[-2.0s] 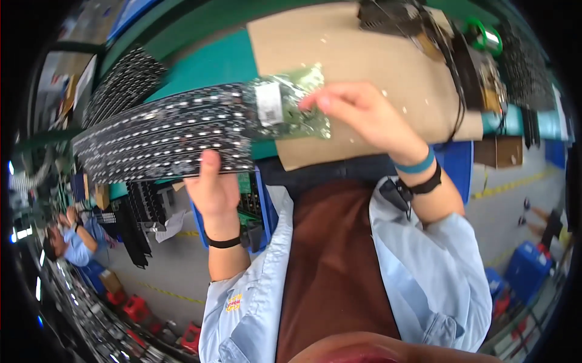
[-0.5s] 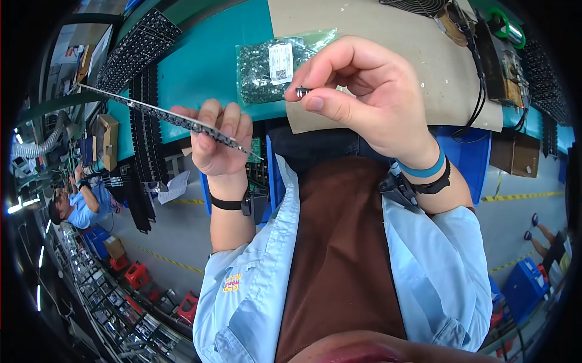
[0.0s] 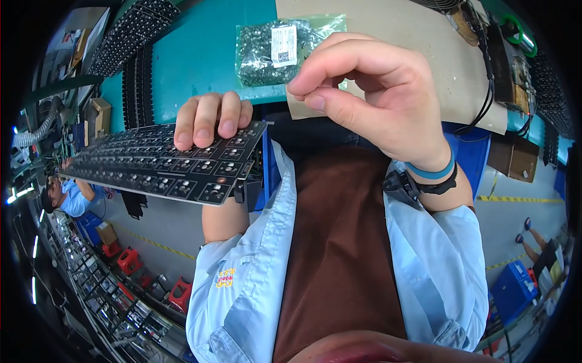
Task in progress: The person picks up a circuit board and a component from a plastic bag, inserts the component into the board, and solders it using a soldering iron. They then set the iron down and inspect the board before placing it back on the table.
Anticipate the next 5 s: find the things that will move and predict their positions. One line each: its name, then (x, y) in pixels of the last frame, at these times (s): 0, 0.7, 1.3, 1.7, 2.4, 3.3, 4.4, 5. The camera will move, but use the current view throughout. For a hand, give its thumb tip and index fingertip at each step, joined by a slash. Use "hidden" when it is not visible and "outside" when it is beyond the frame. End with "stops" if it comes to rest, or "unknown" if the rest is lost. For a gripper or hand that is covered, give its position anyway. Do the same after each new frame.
black keyboard circuit board: (150, 162) (187, 186) (195, 179) (199, 173) (202, 171) (197, 172) (161, 73) (152, 70)
small metal connector component: (299, 97) (309, 166) (309, 185) (314, 180) (315, 177) (311, 169) (278, 67) (243, 74)
left hand: (174, 143)/(168, 142) (195, 166)/(205, 94) (203, 153)/(224, 86) (206, 149)/(231, 102) (208, 159)/(236, 111) (213, 138)/(228, 109) (186, 99)/(202, 55) (164, 112)/(196, 68)
right hand: (316, 95)/(304, 81) (305, 183)/(302, 152) (322, 196)/(312, 175) (325, 191)/(314, 171) (319, 184)/(313, 165) (316, 165)/(315, 157) (291, 84)/(272, 56) (285, 83)/(248, 64)

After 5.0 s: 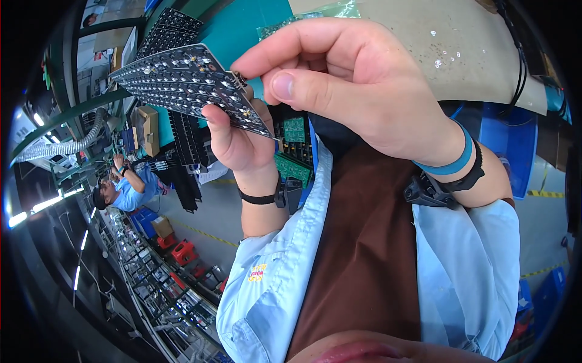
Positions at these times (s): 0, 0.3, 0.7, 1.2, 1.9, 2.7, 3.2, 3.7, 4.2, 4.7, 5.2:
black keyboard circuit board: (177, 84) (174, 84) (165, 92) (193, 74) (162, 107) (176, 94) (184, 79) (185, 78) (186, 77) stops
small metal connector component: (239, 79) (250, 68) (263, 57) hidden hidden hidden hidden hidden hidden hidden hidden
left hand: (195, 118)/(218, 76) (204, 110)/(217, 65) (209, 110)/(208, 65) (271, 71)/(233, 59) (277, 73)/(235, 47) (290, 64)/(238, 40) (301, 58)/(246, 31) unknown
right hand: (275, 80)/(246, 69) (285, 71)/(255, 59) (286, 70)/(259, 51) (301, 26)/(307, 12) (294, 46)/(292, 25) (313, 39)/(308, 14) (325, 36)/(322, 8) (327, 33)/(324, 13) (327, 37)/(325, 14) (327, 42)/(327, 18) (326, 42)/(325, 19)

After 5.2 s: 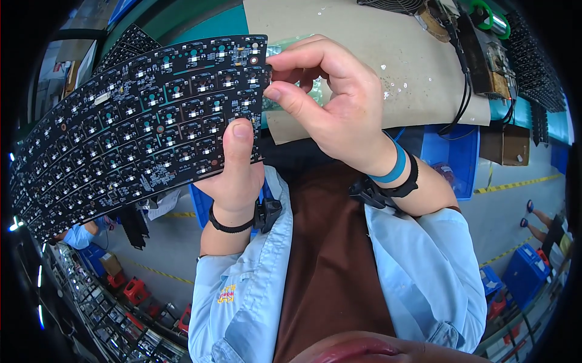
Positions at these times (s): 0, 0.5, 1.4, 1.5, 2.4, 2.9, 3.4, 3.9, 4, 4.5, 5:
black keyboard circuit board: (125, 133) (129, 114) (149, 108) (147, 109) (127, 146) (126, 144) (81, 164) (57, 193) (57, 189) (61, 176) (62, 142)
small metal connector component: hidden hidden hidden hidden hidden hidden (143, 174) (108, 238) (108, 236) (108, 218) (108, 204)
left hand: (246, 119)/(197, 82) (231, 123)/(206, 73) (219, 133)/(212, 80) (218, 133)/(211, 80) (230, 117)/(174, 87) (233, 116)/(174, 86) (113, 200)/(78, 161) (87, 225)/(61, 199) (87, 221)/(62, 197) (85, 205)/(64, 183) (91, 205)/(64, 177)
right hand: (272, 91)/(274, 64) (277, 89)/(279, 60) (310, 97)/(310, 75) (309, 97)/(309, 75) (304, 80)/(296, 69) (304, 75)/(296, 65) (321, 74)/(315, 69) (314, 72)/(308, 68) (313, 72)/(308, 67) (309, 76)/(304, 72) (312, 81)/(303, 73)

